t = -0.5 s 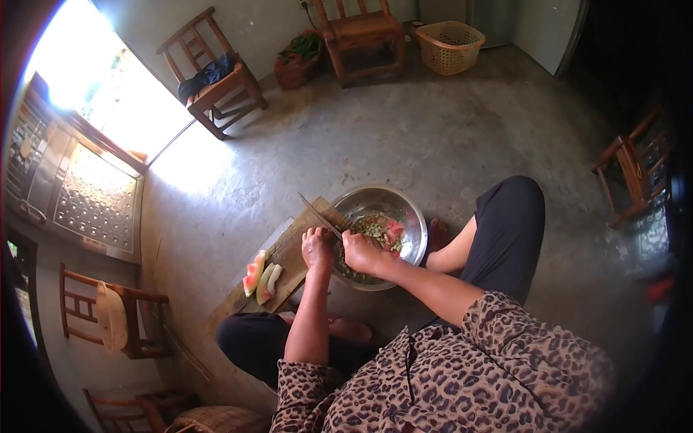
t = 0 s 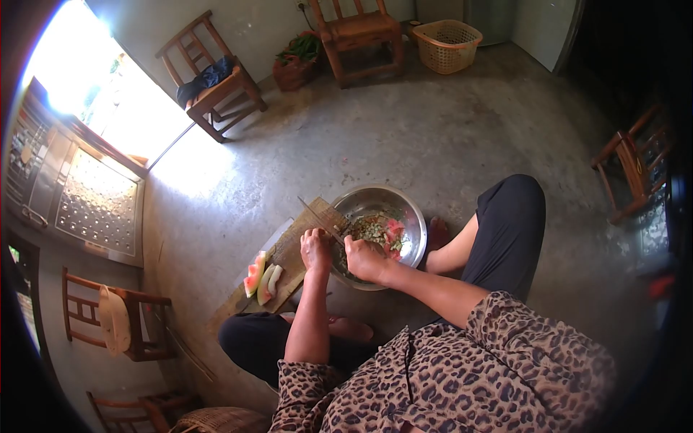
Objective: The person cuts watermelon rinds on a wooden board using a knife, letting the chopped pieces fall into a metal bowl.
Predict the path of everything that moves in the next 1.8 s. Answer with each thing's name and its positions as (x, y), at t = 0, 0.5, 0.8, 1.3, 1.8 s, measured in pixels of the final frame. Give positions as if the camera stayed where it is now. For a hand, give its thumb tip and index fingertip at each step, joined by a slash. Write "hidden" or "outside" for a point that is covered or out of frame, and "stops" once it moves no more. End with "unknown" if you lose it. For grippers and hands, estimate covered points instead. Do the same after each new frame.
kitchen cleaver knife: (323, 221) (319, 224) (315, 212) (323, 226) (310, 211)
right hand: (353, 253)/(354, 249) (347, 261)/(344, 242) (338, 241)/(339, 231) (351, 258)/(351, 242) (331, 238)/(334, 229)

